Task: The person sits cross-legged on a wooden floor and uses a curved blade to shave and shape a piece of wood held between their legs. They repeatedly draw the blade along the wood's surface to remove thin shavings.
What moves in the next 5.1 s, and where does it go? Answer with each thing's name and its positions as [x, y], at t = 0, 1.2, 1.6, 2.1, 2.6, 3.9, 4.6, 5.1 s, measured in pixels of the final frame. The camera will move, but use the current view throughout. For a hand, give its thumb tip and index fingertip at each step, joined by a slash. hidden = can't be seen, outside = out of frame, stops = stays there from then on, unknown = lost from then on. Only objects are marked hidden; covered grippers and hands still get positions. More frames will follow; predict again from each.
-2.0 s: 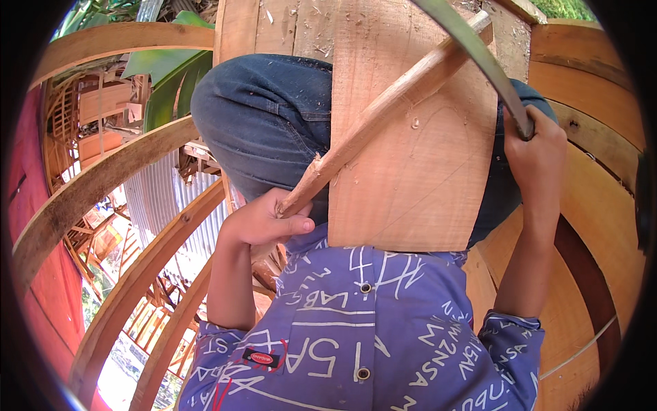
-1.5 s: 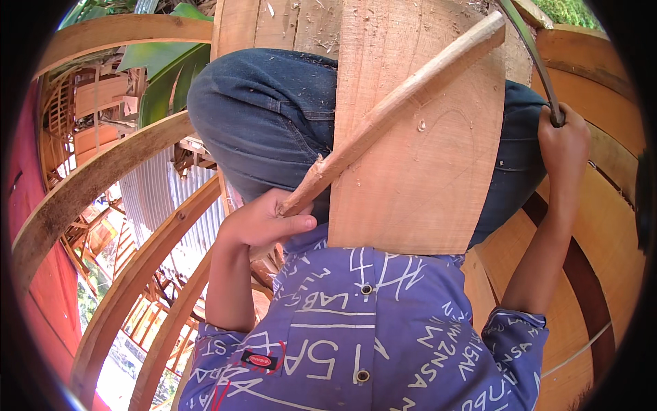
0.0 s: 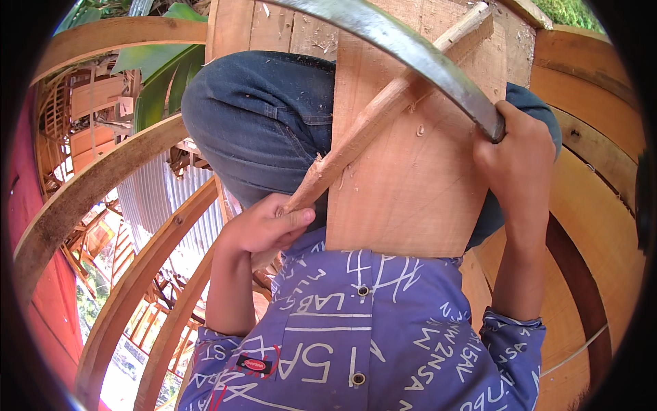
curved steel machete: [395, 39] [503, 20] [364, 69] [416, 41] [519, 4] [452, 35] [409, 47] [381, 56]
carved wooden stick: [382, 107] [395, 108] [391, 115] [394, 116] [405, 117] [384, 113] [372, 111] [371, 107]
left hand: [314, 213]/[293, 229] [315, 215]/[301, 234] [324, 208]/[301, 230] [323, 209]/[305, 230] [330, 213]/[306, 232] [318, 216]/[304, 221] [305, 219]/[291, 229] [307, 212]/[285, 227]
right hand: [492, 132]/[498, 121] [542, 115]/[546, 120] [494, 148]/[503, 141] [505, 147]/[513, 147] [559, 131]/[564, 146] [518, 145]/[523, 143] [511, 140]/[513, 135] [492, 142]/[501, 135]

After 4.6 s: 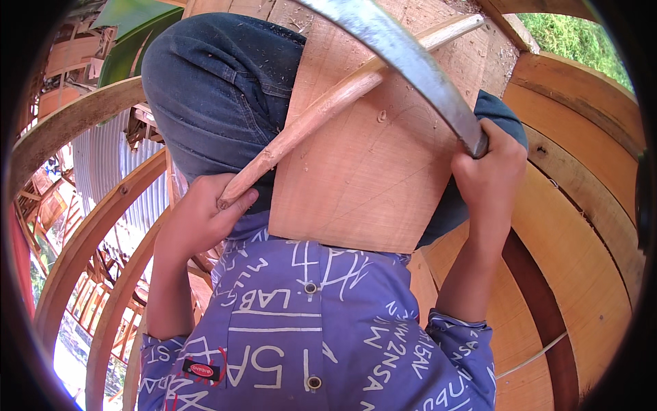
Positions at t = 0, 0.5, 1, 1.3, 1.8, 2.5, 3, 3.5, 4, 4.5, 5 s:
curved steel machete: [390, 41] [361, 44] [388, 43] [485, 39] [504, 36] [383, 48] [412, 44] [458, 44] [444, 38] [438, 44] [425, 43]
carved wooden stick: [341, 95] [340, 90] [343, 85] [346, 87] [346, 86] [345, 80] [342, 79] [357, 83] [348, 77] [340, 75] [337, 70]
left hand: [255, 194]/[239, 203] [258, 187]/[233, 201] [262, 184]/[232, 202] [267, 183]/[235, 203] [267, 182]/[236, 203] [264, 177]/[235, 201] [265, 179]/[235, 203] [272, 174]/[244, 199] [264, 173]/[237, 198] [257, 175]/[225, 201] [253, 174]/[222, 202]
right hand: [475, 142]/[478, 139] [456, 141]/[466, 136] [462, 142]/[467, 132] [495, 130]/[496, 138] [509, 129]/[512, 139] [459, 152]/[462, 138] [477, 140]/[482, 134] [485, 133]/[489, 143] [480, 140]/[482, 138] [474, 134]/[477, 141] [474, 135]/[478, 143]

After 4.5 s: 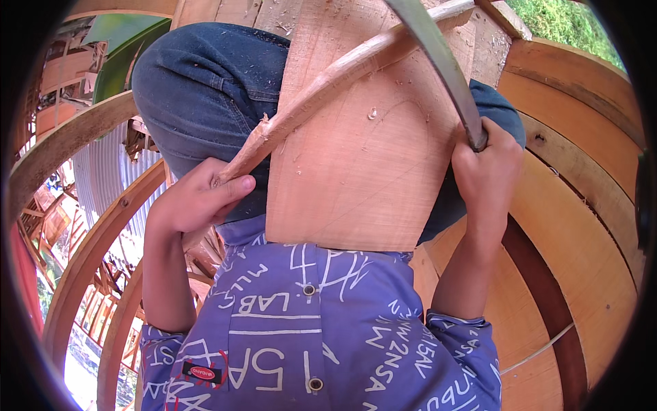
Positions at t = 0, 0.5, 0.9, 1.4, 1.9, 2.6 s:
curved steel machete: [431, 39] [417, 39] [438, 40] [464, 42] [459, 44] [411, 43]
carved wooden stick: [334, 76] [330, 72] [327, 76] [317, 76] [313, 85] [317, 92]
left hand: [255, 182]/[225, 210] [251, 181]/[223, 210] [250, 185]/[223, 212] [241, 187]/[217, 213] [248, 206]/[229, 206] [263, 199]/[235, 192]
right hand: [473, 128]/[476, 135] [473, 129]/[477, 137] [479, 128]/[485, 141] [485, 127]/[491, 137] [485, 130]/[489, 136] [470, 150]/[479, 145]

